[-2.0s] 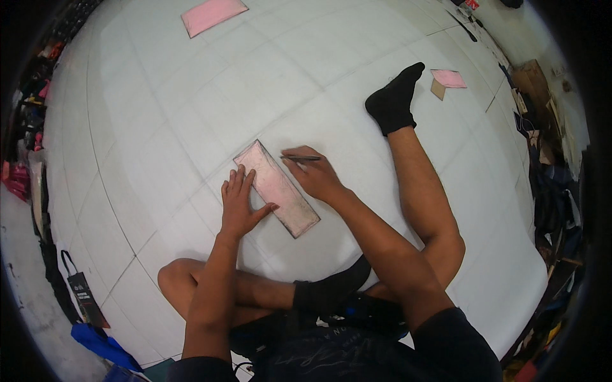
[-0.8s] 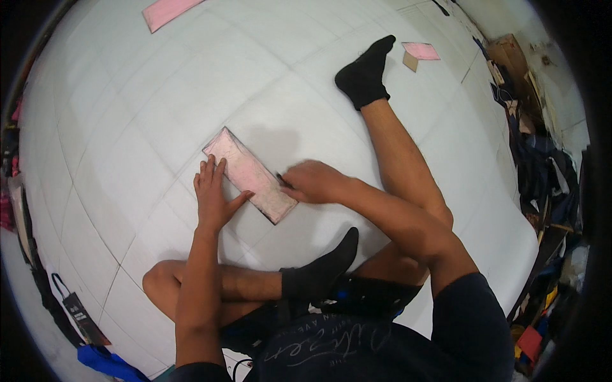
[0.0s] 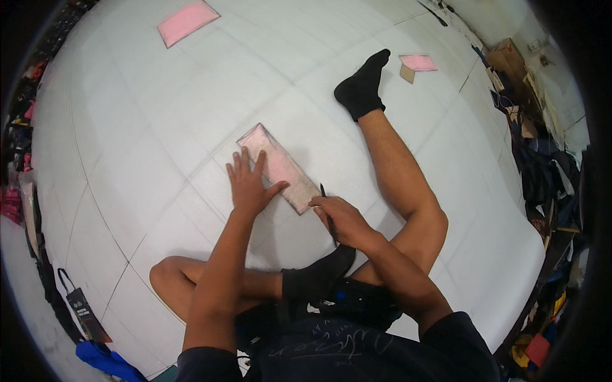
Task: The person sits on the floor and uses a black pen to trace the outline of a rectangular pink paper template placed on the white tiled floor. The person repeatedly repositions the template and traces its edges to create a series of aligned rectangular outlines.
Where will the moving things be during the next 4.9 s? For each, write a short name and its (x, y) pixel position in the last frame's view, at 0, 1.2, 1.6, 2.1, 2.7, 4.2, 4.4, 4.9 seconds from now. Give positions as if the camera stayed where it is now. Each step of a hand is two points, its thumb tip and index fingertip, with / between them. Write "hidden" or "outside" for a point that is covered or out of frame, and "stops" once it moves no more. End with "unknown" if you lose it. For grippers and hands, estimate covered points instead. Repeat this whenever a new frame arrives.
long pink rectangular template: (279, 168) (280, 153) (280, 153) (280, 153) (280, 153) (272, 160) stops
black pen: (329, 212) hidden (323, 55) (252, 87) (310, 138) (311, 178) stops
left hand: (285, 186)/(260, 152) (224, 277)/(204, 270) (223, 287)/(202, 281) (242, 298)/(218, 287) (194, 289)/(178, 285) unknown
right hand: (319, 216)/(312, 203) (530, 162)/(532, 154) (310, 69)/(310, 54) (243, 101)/(240, 93) (302, 147)/(295, 135) (306, 193)/(295, 176) stops

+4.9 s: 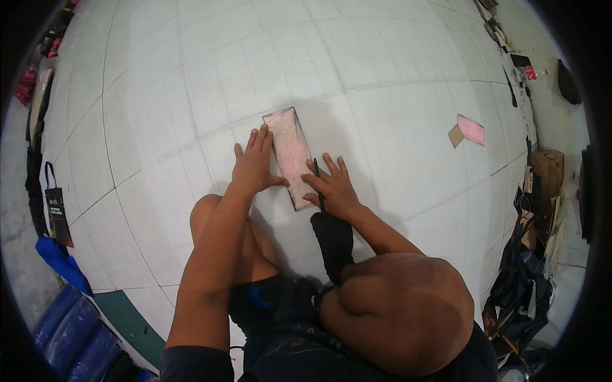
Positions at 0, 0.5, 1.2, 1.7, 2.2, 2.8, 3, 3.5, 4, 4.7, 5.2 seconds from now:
black pen: (319, 186) (316, 186) (316, 186) (330, 191) (318, 213) (316, 217) (338, 208) (317, 216) (342, 165) (303, 129) (335, 213)
right hand: (307, 197)/(305, 177) (305, 199)/(303, 178) (304, 199)/(304, 179) (319, 188)/(314, 174) (305, 217)/(302, 211) (306, 219)/(303, 212) (326, 211)/(325, 205) (306, 220)/(304, 214) (327, 165)/(326, 160) (301, 127)/(297, 115) (330, 212)/(326, 203)

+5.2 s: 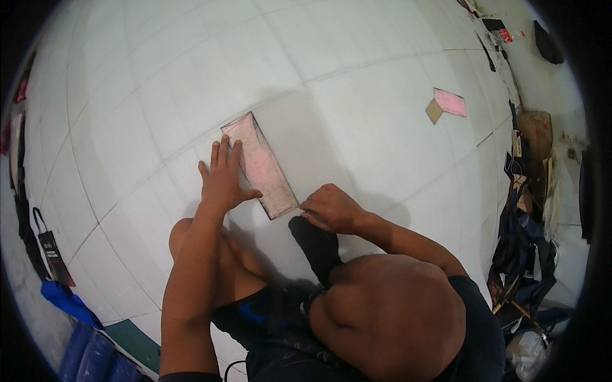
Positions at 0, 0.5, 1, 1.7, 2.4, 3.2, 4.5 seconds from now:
long pink rectangular template: (259, 164) (260, 165) (259, 166) (289, 154) (288, 150) stops
black pen: (314, 214) (303, 194) (280, 108) (323, 187) stops
left hand: (256, 198)/(236, 143) (257, 198)/(237, 142) (256, 198)/(236, 144) (289, 181)/(268, 129) (281, 176)/(266, 127) (281, 173)/(263, 124) (283, 181)/(266, 123)
right hand: (308, 214)/(303, 205) (296, 203)/(303, 200) (268, 116)/(269, 110) (313, 190)/(311, 172) (315, 183)/(311, 168) (315, 182)/(311, 167) (311, 187)/(310, 170)

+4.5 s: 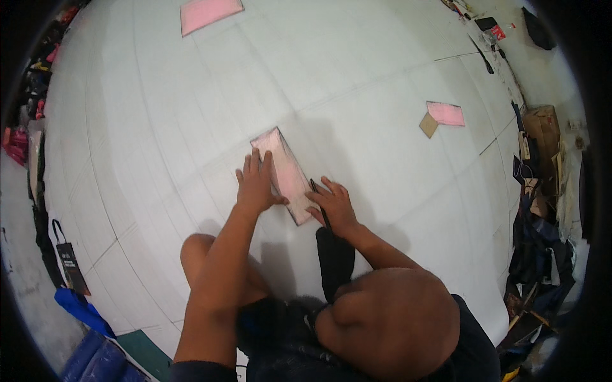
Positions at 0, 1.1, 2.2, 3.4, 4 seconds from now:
black pen: (321, 205) (326, 225) (324, 224) (300, 162) (320, 194)
right hand: (310, 210)/(308, 194) (310, 230)/(307, 223) (320, 223)/(322, 218) (298, 158)/(289, 150) (315, 200)/(321, 196)

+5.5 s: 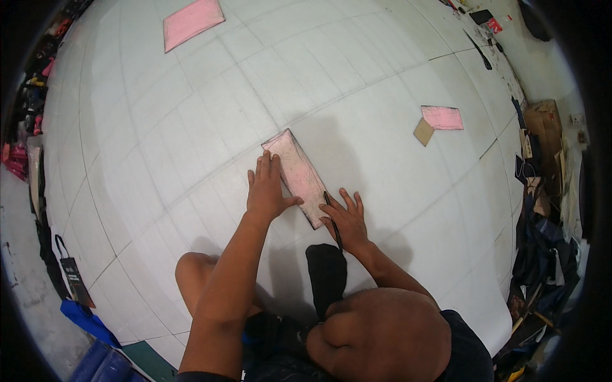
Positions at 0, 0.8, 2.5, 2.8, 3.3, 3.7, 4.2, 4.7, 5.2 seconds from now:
black pen: (334, 221) (334, 221) (330, 179) (359, 230) (353, 223) (307, 167) (344, 189) (335, 229) (361, 216)
right hand: (323, 220)/(322, 206) (322, 219)/(321, 205) (320, 178)/(317, 170) (349, 226)/(345, 216) (346, 224)/(347, 219) (311, 182)/(320, 179) (325, 192)/(324, 189) (320, 234)/(318, 231) (346, 216)/(346, 213)

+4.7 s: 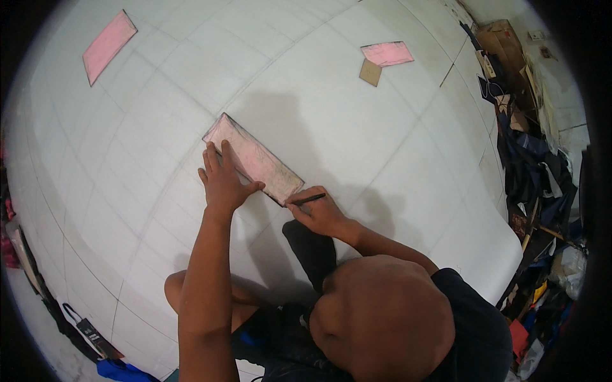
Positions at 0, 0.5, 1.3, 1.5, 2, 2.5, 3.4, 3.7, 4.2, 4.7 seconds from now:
long pink rectangular template: (253, 160) (253, 160) (253, 160) (254, 160) (256, 161) (255, 159) (250, 175) (253, 176) (264, 156) (263, 164)
black pen: (306, 200) (328, 178) (311, 199) (297, 147) (244, 119) (324, 186) (390, 173) (385, 139) (370, 77) (372, 83)
left hand: (260, 188)/(222, 144) (259, 188)/(222, 144) (259, 189)/(222, 144) (259, 189)/(223, 144) (262, 189)/(225, 144) (263, 187)/(225, 143) (257, 195)/(218, 171) (254, 193)/(219, 169) (262, 163)/(229, 149) (263, 172)/(229, 154)
right hand: (291, 209)/(289, 207) (312, 182)/(311, 179) (293, 199)/(290, 191) (280, 150)/(276, 139) (233, 123)/(230, 114) (319, 185)/(309, 178) (374, 161)/(378, 151) (367, 135)/(374, 122) (353, 70)/(366, 59) (360, 77)/(366, 68)

